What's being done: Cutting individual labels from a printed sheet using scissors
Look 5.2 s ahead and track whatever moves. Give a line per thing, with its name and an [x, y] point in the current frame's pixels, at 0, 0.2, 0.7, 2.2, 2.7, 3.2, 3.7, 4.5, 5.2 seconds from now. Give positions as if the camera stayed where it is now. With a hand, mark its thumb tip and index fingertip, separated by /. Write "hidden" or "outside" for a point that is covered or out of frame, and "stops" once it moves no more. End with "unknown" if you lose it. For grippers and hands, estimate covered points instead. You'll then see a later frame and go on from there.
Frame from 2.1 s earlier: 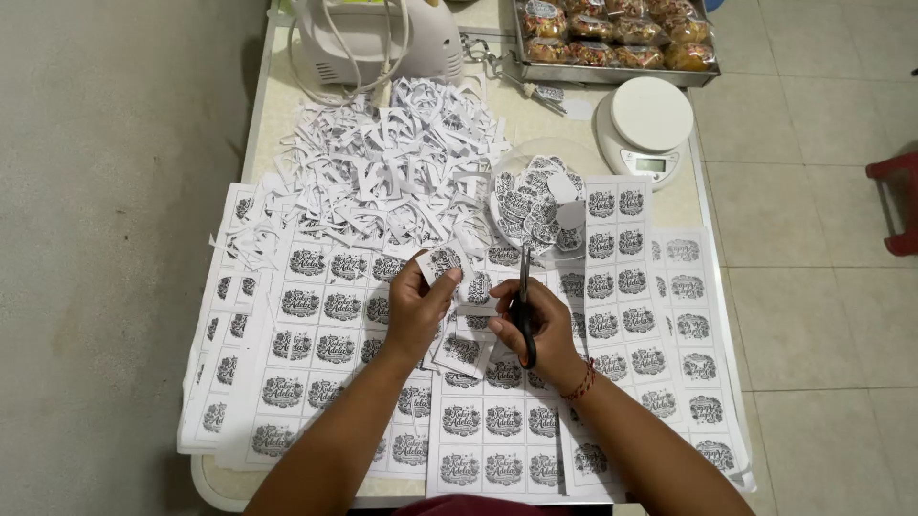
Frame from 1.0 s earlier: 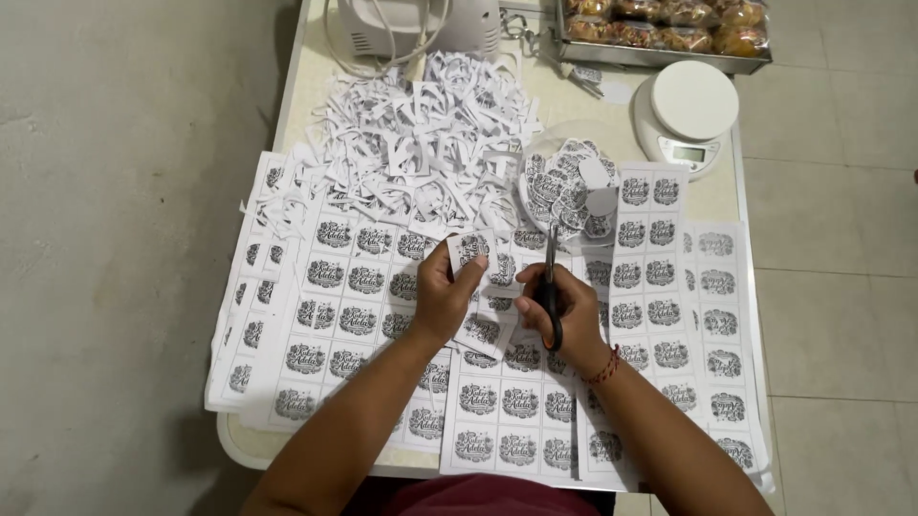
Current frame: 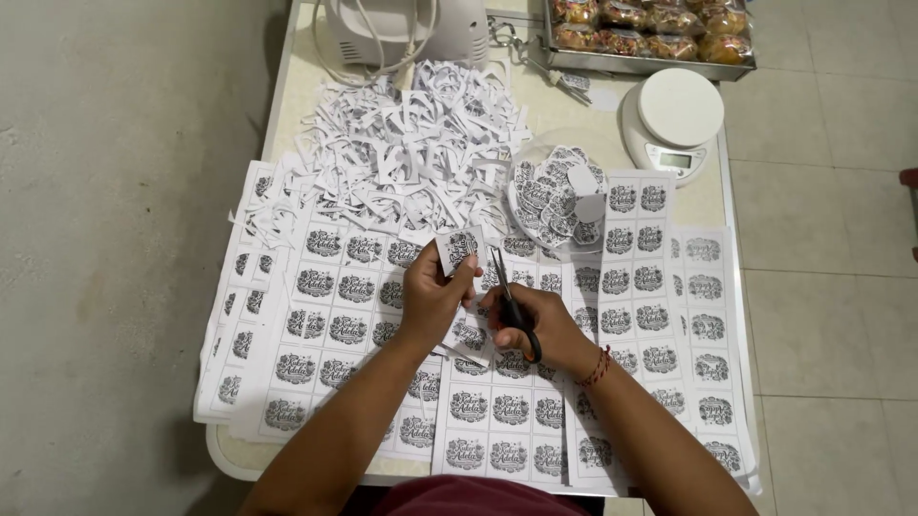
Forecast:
black scissors with orange-lined handles: [511, 305] [510, 309] [513, 310] [547, 276] [530, 289] [516, 306] stops
small printed paper label: [459, 249] [469, 254] [469, 256] [499, 271] [478, 262] [475, 258] [480, 259] stops
left hand: [471, 260]/[468, 263] [479, 266]/[473, 266] [480, 264]/[473, 268] [501, 291]/[496, 282] [493, 271]/[489, 265] [493, 264]/[491, 269] [491, 268]/[490, 278] stops
right hand: [490, 340]/[486, 308] [485, 343]/[484, 315] [486, 346]/[488, 311] [513, 289]/[524, 268] [506, 310]/[502, 284] [489, 332]/[487, 314] [490, 328]/[492, 313] stops

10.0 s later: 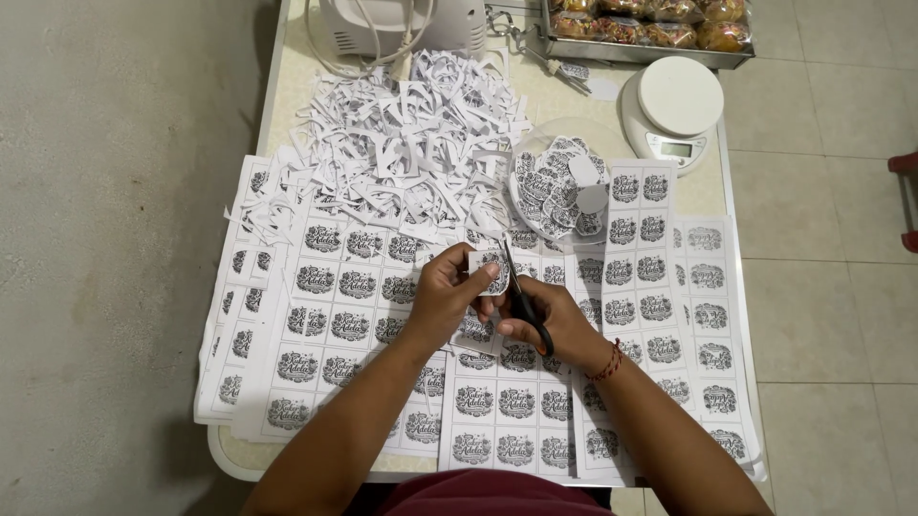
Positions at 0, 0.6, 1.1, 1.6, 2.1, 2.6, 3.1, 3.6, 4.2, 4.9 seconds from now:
small printed paper label: [489, 271] [487, 268] [480, 261] [470, 254] [480, 262] [482, 259] [487, 269] [485, 262] stops
left hand: [495, 266]/[488, 275] [495, 266]/[481, 277] [486, 262]/[481, 269] [475, 257]/[474, 260] [488, 264]/[485, 266] [484, 260]/[479, 255] [494, 270]/[491, 255] [486, 265]/[484, 254] [479, 256]/[476, 254] [481, 260]/[474, 268]

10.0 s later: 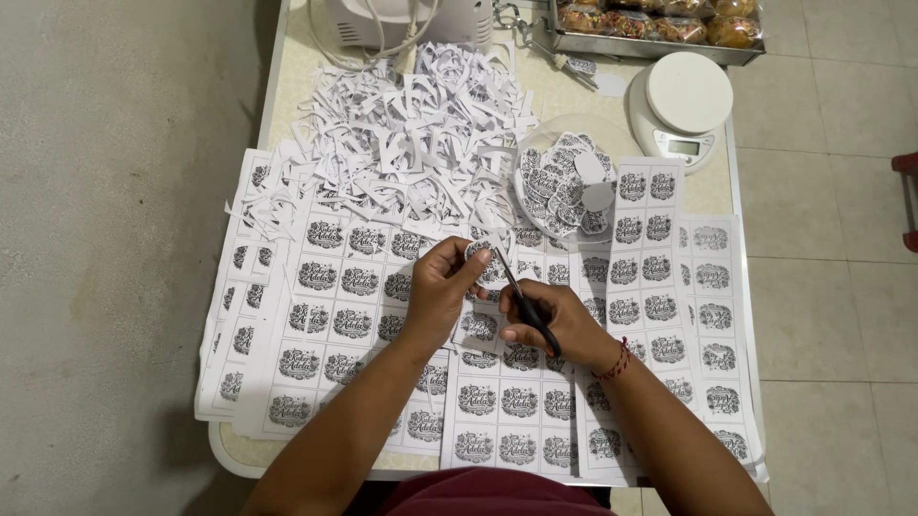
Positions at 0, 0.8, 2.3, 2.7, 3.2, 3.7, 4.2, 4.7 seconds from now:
left hand: [484, 253]/[484, 261] [494, 262]/[492, 272] [502, 272]/[498, 277] [497, 269]/[495, 274] [495, 267]/[493, 271] [489, 260]/[485, 265] [479, 249]/[483, 259] [491, 265]/[492, 271]

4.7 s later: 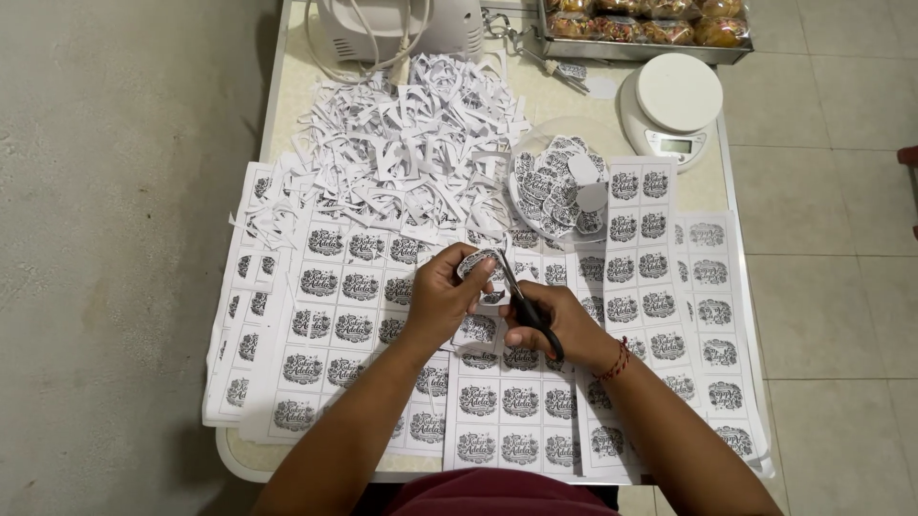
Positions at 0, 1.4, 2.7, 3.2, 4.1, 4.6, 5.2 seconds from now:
black scissors with orange-lined handles: [522, 305] [526, 304] [523, 306] [525, 307] [527, 303] [541, 291] [588, 264]
small printed paper label: [479, 265] [491, 278] [478, 274] [477, 275] [469, 274] [487, 262] [541, 222]
left hand: [488, 264]/[489, 270] [499, 275]/[496, 286] [492, 276]/[487, 281] [489, 273]/[485, 278] [483, 267]/[482, 273] [493, 264]/[496, 255] [499, 271]/[480, 237]
right hand: [502, 334]/[506, 319] [503, 332]/[498, 311] [505, 340]/[511, 324] [507, 340]/[509, 324] [511, 339]/[509, 321] [517, 322]/[503, 288] [582, 267]/[566, 236]

